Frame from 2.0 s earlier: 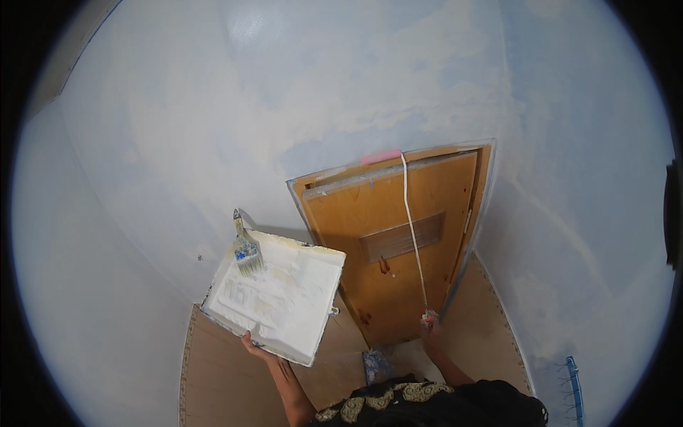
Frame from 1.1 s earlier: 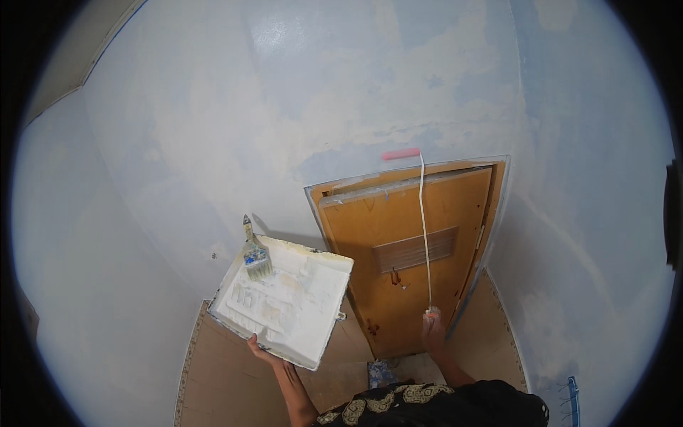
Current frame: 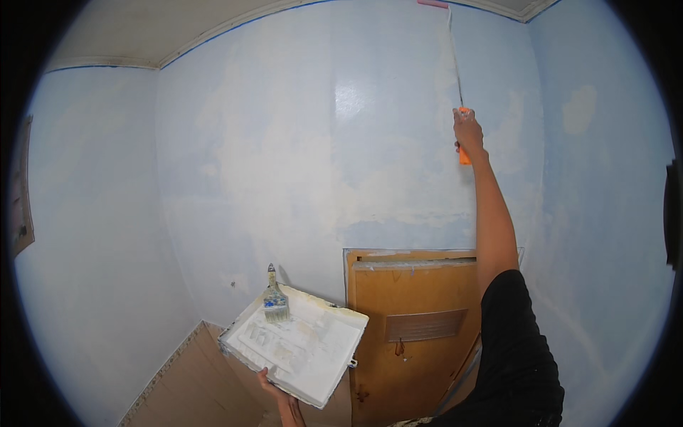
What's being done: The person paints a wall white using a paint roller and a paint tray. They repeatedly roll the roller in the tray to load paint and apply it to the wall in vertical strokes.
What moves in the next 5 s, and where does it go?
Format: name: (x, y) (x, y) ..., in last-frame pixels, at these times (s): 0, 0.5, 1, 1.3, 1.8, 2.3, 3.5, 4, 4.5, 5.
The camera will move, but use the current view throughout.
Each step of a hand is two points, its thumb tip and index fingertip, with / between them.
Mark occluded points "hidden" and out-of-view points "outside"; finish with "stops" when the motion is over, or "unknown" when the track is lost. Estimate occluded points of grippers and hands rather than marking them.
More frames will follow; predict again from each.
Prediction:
long-handled pink paint roller: (457, 73) (467, 63) (467, 238) (446, 275) (476, 268) (495, 177) (528, 147) (525, 100) (527, 101) (527, 237)
white paint tray with brush: (297, 343) (289, 348) (334, 334) (344, 309) (341, 323) (334, 323) (316, 324) (316, 325) (335, 317) (330, 331)
left hand: (263, 370)/(267, 357) (254, 375)/(261, 362) (305, 359)/(302, 348) (320, 332)/(315, 324) (314, 351)/(311, 341) (301, 352)/(302, 343) (279, 352)/(283, 342) (279, 355)/(286, 347) (308, 346)/(307, 339) (297, 362)/(296, 351)
right hand: (455, 112)/(461, 116) (468, 92)/(476, 100) (463, 304)/(468, 303) (449, 341)/(450, 342) (480, 340)/(481, 342) (496, 244)/(498, 245) (541, 208)/(539, 212) (539, 153)/(541, 159) (530, 124)/(532, 129) (528, 312)/(529, 314)

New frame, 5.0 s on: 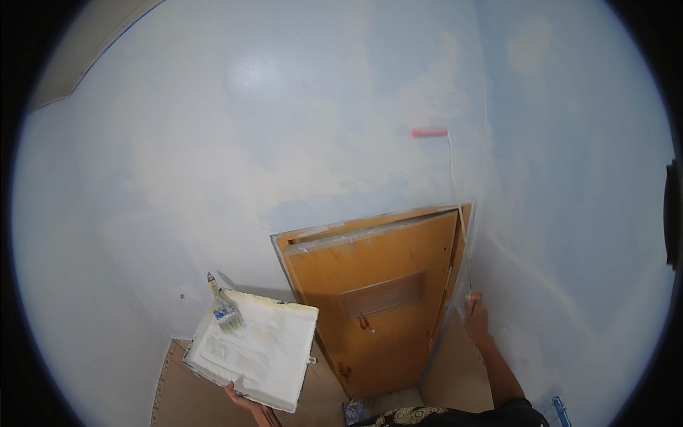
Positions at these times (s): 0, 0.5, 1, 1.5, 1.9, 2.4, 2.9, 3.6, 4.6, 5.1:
long-handled pink paint roller: (459, 211) (457, 175) (445, 101) (440, 45) (457, 144) (478, 261) (432, 198) (415, 108) (412, 109) (421, 178)
white paint tray with brush: (255, 347) (267, 326) (265, 335) (246, 347) (250, 327) (271, 339) (253, 340) (244, 339) (251, 334) (243, 338)
left hand: (229, 384)/(231, 370) (241, 362)/(241, 351) (242, 370)/(242, 359) (219, 380)/(225, 369) (221, 363)/(225, 352) (239, 376)/(242, 362) (226, 374)/(229, 360) (217, 372)/(222, 360) (225, 370)/(229, 358) (219, 373)/(223, 359)
right hand: (469, 298)/(471, 300) (470, 240)/(470, 245) (457, 150)/(460, 153) (441, 65)/(448, 75) (469, 221)/(472, 223) (490, 347)/(492, 347) (444, 294)/(448, 279) (430, 179)/(434, 164) (429, 182)/(433, 166) (437, 265)/(442, 249)

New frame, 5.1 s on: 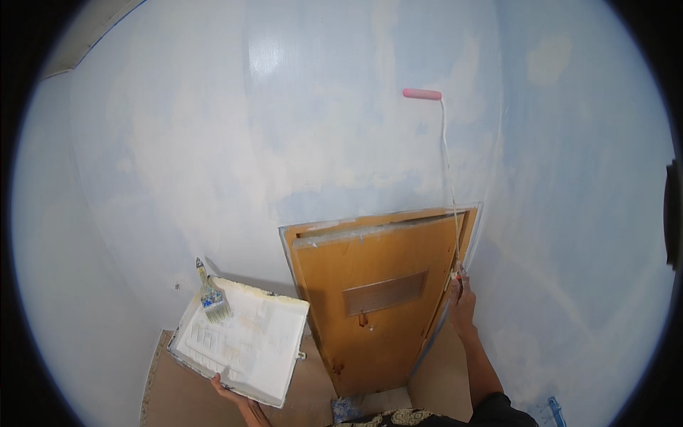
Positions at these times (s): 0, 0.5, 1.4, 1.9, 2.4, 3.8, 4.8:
long-handled pink paint roller: (451, 187) (466, 49) (475, 150) (448, 96) (439, 24) (419, 275) (391, 269)
white paint tray with brush: (242, 338) (244, 338) (244, 340) (237, 344) (231, 340) (267, 338) (266, 327)
left hand: (215, 376)/(218, 360) (215, 380)/(220, 363) (216, 380)/(223, 364) (211, 379)/(218, 366) (206, 379)/(212, 367) (243, 372)/(241, 357) (239, 353)/(238, 341)
right hand: (459, 276)/(464, 260) (470, 83)/(469, 77) (485, 239)/(487, 223) (462, 166)/(463, 154) (450, 61)/(450, 56) (432, 346)/(433, 336) (399, 334)/(401, 324)

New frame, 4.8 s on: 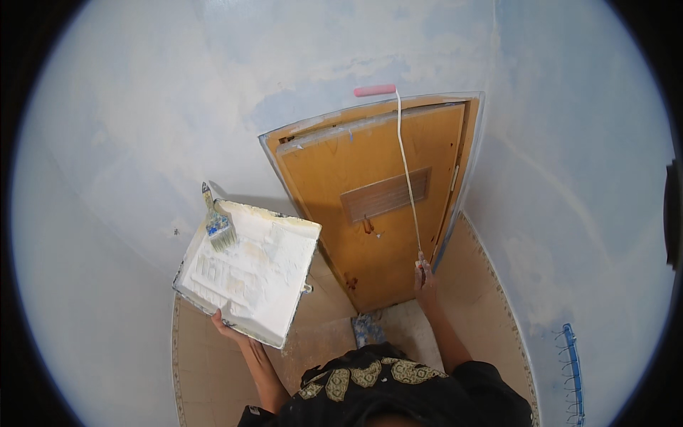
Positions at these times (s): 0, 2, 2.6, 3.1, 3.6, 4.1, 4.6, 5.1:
long-handled pink paint roller: (408, 178) (264, 348) (217, 356) (259, 318) (265, 338) (259, 334) (256, 317) (232, 300)
white paint tray with brush: (250, 270) (205, 296) (193, 298) (197, 274) (190, 278) (201, 290) stops
left hand: (217, 311)/(221, 293) (183, 317)/(193, 304) (178, 317)/(187, 306) (178, 300)/(188, 290) (164, 316)/(178, 298) (175, 314)/(186, 300) stops
right hand: (418, 268)/(422, 253) (330, 426)/(325, 410) (232, 422)/(228, 400) (329, 380)/(334, 367) (374, 414)/(389, 395) (330, 390)/(344, 381) (325, 378)/(334, 373) (295, 355)/(300, 351)

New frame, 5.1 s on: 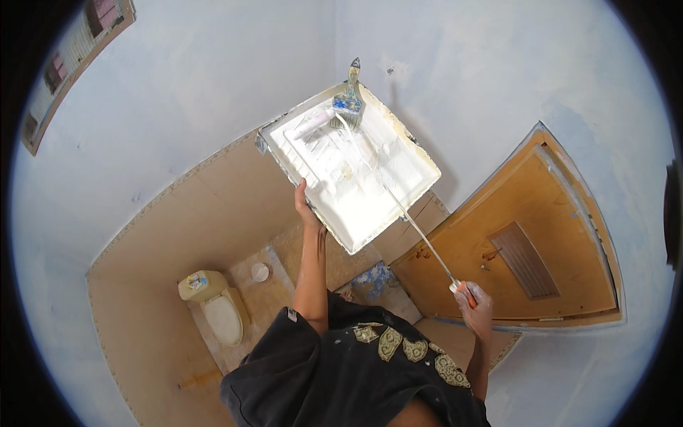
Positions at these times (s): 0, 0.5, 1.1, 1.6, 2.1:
long-handled pink paint roller: (396, 201) (415, 212) (569, 229) hidden hidden
white paint tray with brush: (351, 164) (361, 142) (353, 204) (387, 119) (351, 119)
left hand: (302, 181)/(316, 170) (312, 157)/(325, 150) (284, 241)/(305, 214) (304, 162)/(331, 153) (277, 168)/(306, 156)
right hand: (459, 293)/(463, 290) (488, 296)/(489, 299) (509, 371)/(503, 362) unknown

